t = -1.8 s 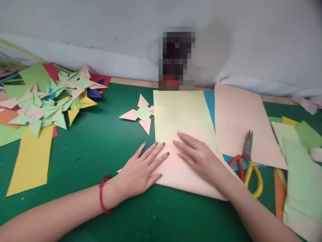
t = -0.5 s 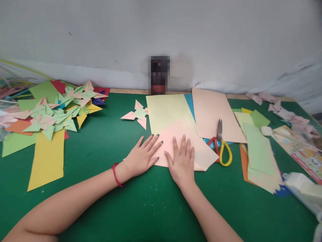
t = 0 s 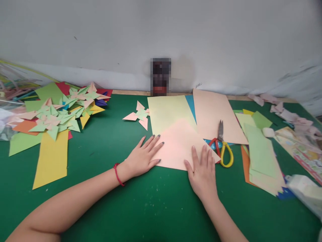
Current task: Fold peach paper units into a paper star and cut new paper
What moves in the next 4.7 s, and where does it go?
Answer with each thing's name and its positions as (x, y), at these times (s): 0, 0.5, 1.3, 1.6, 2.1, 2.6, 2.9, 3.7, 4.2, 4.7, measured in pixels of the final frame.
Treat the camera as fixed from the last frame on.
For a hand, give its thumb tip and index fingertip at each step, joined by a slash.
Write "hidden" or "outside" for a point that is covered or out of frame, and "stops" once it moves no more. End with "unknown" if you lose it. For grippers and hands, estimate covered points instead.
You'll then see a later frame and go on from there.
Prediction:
diagonally folded peach paper sheet: (176, 148) (176, 147) (177, 151) (174, 152) (170, 155) stops
left hand: (160, 160)/(164, 143) (146, 159)/(150, 145) (164, 190)/(169, 165) (164, 191)/(167, 162) (160, 178)/(166, 162) (158, 174)/(166, 162) stops

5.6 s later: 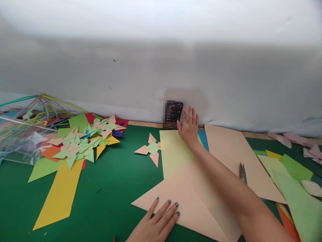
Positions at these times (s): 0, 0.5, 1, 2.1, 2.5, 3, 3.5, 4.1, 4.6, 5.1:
diagonally folded peach paper sheet: (185, 204) (185, 204) (185, 204) (185, 204) (185, 204) (185, 204) (185, 204) (186, 204) (191, 204) (193, 198)
left hand: (171, 233)/(179, 215) (171, 233)/(179, 215) (171, 234)/(180, 215) (173, 238)/(179, 214) (172, 238)/(179, 215) (173, 238)/(179, 215) (171, 233)/(179, 215) outside/(182, 221) outside/(185, 226) (139, 232)/(141, 201)

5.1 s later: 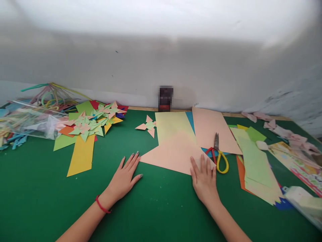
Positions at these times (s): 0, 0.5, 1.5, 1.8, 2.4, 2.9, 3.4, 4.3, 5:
diagonally folded peach paper sheet: (179, 155) (179, 156) (180, 162) (181, 162) (181, 160) (182, 160) (181, 161) (181, 158) (181, 160)
scissors with red and yellow handles: (217, 152) (216, 152) (214, 148) (218, 145) (197, 148) (195, 148) (194, 147) (207, 145) (216, 144)
left hand: (141, 175)/(142, 157) (143, 170)/(138, 155) (167, 183)/(169, 169) (160, 175)/(162, 165) (140, 157)/(137, 158) (147, 161)/(145, 156) (145, 157)/(145, 150) (158, 157)/(156, 161) (167, 164)/(166, 167)
right hand: (193, 169)/(194, 157) (210, 172)/(215, 161) (212, 154)/(220, 147) (215, 154)/(225, 144) (198, 155)/(204, 142) (197, 156)/(202, 143) (196, 156)/(203, 143) (205, 152)/(209, 142) (209, 154)/(218, 142)

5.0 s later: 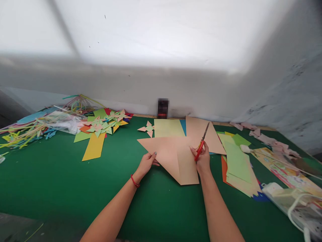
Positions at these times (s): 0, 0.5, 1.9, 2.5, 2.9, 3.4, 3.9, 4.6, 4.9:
diagonally folded peach paper sheet: (173, 156) (173, 157) (166, 138) (155, 113) (149, 107) (146, 109) (156, 110) (160, 115) (161, 116)
scissors with red and yellow handles: (202, 143) (199, 145) (202, 147) (182, 152) (177, 156) stops
left hand: (159, 152)/(158, 157) (160, 153)/(161, 157) (159, 142)/(158, 145) (153, 124)/(151, 124) (147, 119)/(145, 120) (148, 119)/(146, 120) (155, 121)/(154, 122) (158, 124)/(158, 126) (159, 125)/(159, 126)
right hand: (192, 148)/(202, 140) (190, 149)/(198, 142) (199, 144)/(200, 145) (182, 146)/(177, 148) (175, 151)/(173, 154) (174, 153)/(169, 152) stops

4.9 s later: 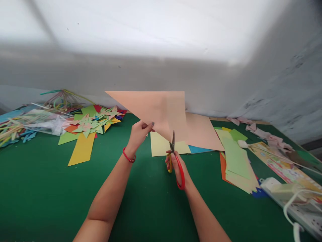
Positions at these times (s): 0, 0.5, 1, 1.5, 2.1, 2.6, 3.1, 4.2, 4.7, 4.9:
diagonally folded peach paper sheet: (156, 112) (158, 113) (158, 113) (158, 114) (157, 114) (156, 112) (157, 110) (159, 119) stops
left hand: (154, 123)/(154, 124) (156, 124)/(155, 126) (155, 124)/(154, 126) (155, 124)/(154, 127) (154, 124)/(153, 127) (153, 123)/(152, 125) (153, 122)/(151, 124) (155, 134)/(156, 136) stops

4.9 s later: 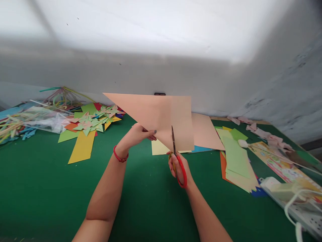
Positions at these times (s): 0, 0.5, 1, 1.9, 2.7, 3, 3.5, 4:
diagonally folded peach paper sheet: (160, 118) (159, 118) (158, 117) (161, 122) (161, 122) (161, 121) (162, 121) (163, 123)
left hand: (157, 132)/(157, 135) (158, 132)/(158, 134) (157, 131)/(157, 134) (160, 137)/(159, 139) (160, 137)/(160, 138) (159, 137)/(158, 138) (160, 137)/(159, 139) (161, 138)/(161, 140)

